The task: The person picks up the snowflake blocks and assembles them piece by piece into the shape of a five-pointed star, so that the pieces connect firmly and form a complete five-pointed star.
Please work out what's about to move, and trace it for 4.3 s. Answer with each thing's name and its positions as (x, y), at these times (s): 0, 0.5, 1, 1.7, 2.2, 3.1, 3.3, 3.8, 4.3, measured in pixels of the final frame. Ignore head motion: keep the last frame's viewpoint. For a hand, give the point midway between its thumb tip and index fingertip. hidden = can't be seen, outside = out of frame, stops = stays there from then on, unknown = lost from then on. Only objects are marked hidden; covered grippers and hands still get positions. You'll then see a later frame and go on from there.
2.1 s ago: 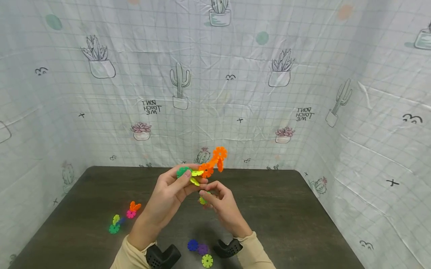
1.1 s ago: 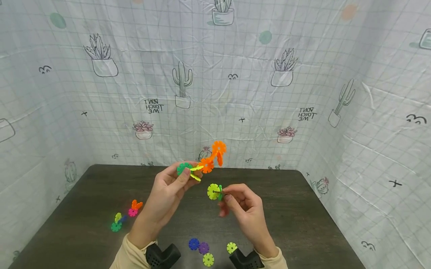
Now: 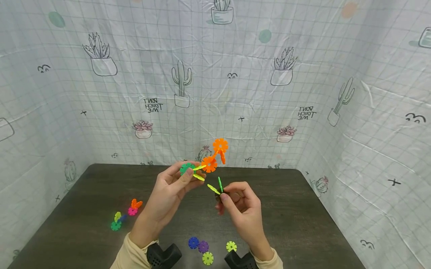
brown, lime and green snowflake block cluster: (218, 191) (214, 188) (212, 182) (212, 195) (218, 195) (222, 185) (221, 183) (218, 184) (206, 213)
right hand: (231, 192) (230, 190) (230, 187) (228, 185) (224, 182) (234, 183) (236, 182) (232, 186) (212, 215)

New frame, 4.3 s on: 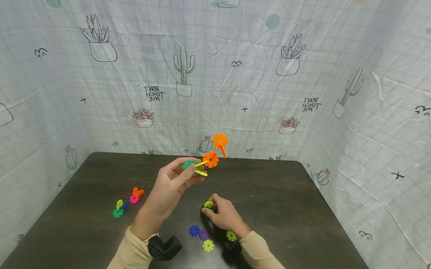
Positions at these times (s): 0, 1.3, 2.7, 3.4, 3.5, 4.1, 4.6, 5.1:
green, lime and orange snowflake block assembly: (207, 161) (206, 162) (212, 160) (212, 161) (212, 161) (214, 164) (213, 166) (212, 168)
blue snowflake block: (195, 231) (193, 233) (219, 180) (219, 180) (219, 180) (218, 180) (217, 183) (216, 184)
left hand: (206, 164) (204, 166) (210, 164) (210, 164) (210, 164) (212, 166) (211, 171) (211, 171)
right hand: (213, 206) (201, 231) (230, 176) (231, 178) (231, 177) (228, 179) stops

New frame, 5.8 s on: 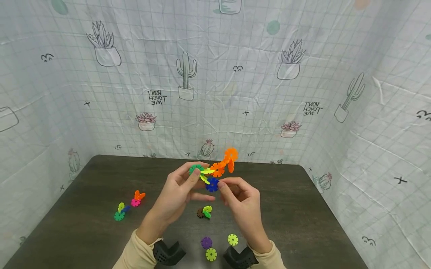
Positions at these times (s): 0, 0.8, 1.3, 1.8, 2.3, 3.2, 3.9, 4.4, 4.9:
green, lime and orange snowflake block assembly: (213, 170) (201, 167) (200, 166) (200, 163) (204, 164) (204, 164) (203, 159) (201, 159) (198, 164)
brown, lime and green snowflake block cluster: (205, 212) (205, 212) (204, 213) (212, 188) (211, 193) (219, 189) (228, 179) (224, 180) (223, 182)
blue snowflake block: (212, 184) (197, 182) (196, 178) (198, 176) (201, 177) (203, 179) (207, 174) (209, 172) (209, 176)
left hand: (213, 167) (200, 160) (198, 158) (199, 159) (201, 159) (203, 163) (201, 163) (201, 164) (208, 167)
right hand: (227, 183) (212, 197) (209, 214) (218, 186) (219, 185) (227, 184) (239, 187) (236, 187) (235, 185)

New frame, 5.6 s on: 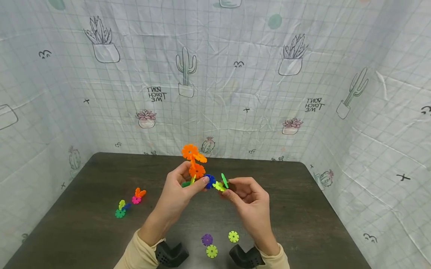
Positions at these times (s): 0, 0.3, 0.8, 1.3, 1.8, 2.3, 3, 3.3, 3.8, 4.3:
green, lime and orange snowflake block assembly: (197, 171) (197, 172) (198, 172) (202, 168) (200, 165) (202, 163) (189, 159) (190, 158) (191, 157) (196, 158)
brown, lime and green snowflake block cluster: (223, 185) (222, 187) (221, 189) (225, 188) (222, 184) (219, 185) (206, 185) (205, 184) (201, 188) (203, 191)
blue snowflake block: (209, 181) (210, 183) (210, 183) (213, 181) (210, 177) (209, 176) (195, 171) (196, 171) (194, 171) (197, 174)
purple snowflake block: (207, 240) (207, 240) (207, 240) (207, 240) (207, 240) (207, 240) (207, 240) (205, 236) (210, 233) (215, 212)
left hand: (214, 173) (215, 174) (217, 175) (215, 174) (215, 174) (216, 176) (205, 173) stops
right hand: (234, 186) (233, 187) (232, 190) (236, 188) (233, 186) (228, 189) (210, 223) (211, 235) (215, 234) (221, 212)

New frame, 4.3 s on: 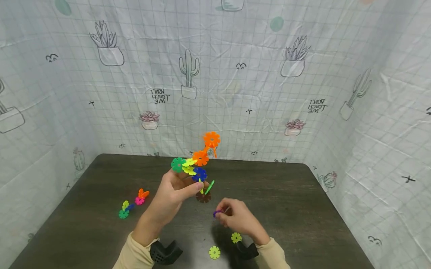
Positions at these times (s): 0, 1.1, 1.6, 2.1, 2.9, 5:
green, lime and orange snowflake block assembly: (198, 159) (207, 162) (203, 165) (204, 166) (206, 170) (200, 159)
brown, lime and green snowflake block cluster: (205, 192) (202, 197) (197, 198) (197, 199) (198, 202) (190, 195)
purple snowflake block: (218, 213) (217, 186) (209, 191) (210, 193) (209, 196) (201, 189)
left hand: (208, 176) (212, 174) (206, 176) (207, 176) (209, 179) (205, 166)
right hand: (223, 213) (230, 183) (223, 190) (223, 192) (220, 195) unknown

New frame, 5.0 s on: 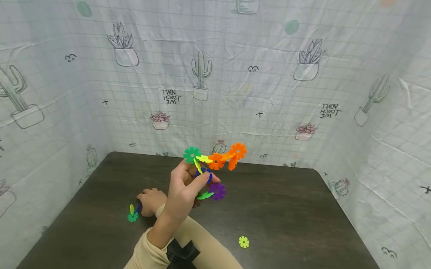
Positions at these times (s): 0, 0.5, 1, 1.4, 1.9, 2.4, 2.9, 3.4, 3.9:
green, lime and orange snowflake block assembly: (213, 161) (215, 160) (215, 157) (214, 153) (218, 152) (221, 153) stops
brown, lime and green snowflake block cluster: (203, 197) (207, 195) (207, 192) (212, 185) (215, 187) (217, 191) (217, 192) (213, 176) (211, 178)
blue snowflake block: (206, 175) (207, 173) (206, 170) (206, 169) (211, 167) (215, 168) (216, 169) (214, 168) (212, 170)
purple snowflake block: (218, 191) (220, 189) (221, 186) (221, 182) (228, 178) (231, 178) (232, 179) (230, 179) (228, 182)
pink and orange snowflake block cluster: hidden hidden hidden (246, 176) (248, 181) (260, 178) (254, 179) (251, 183) (248, 185)
left hand: (217, 168) (219, 167) (221, 165) (224, 167) (229, 165) stops

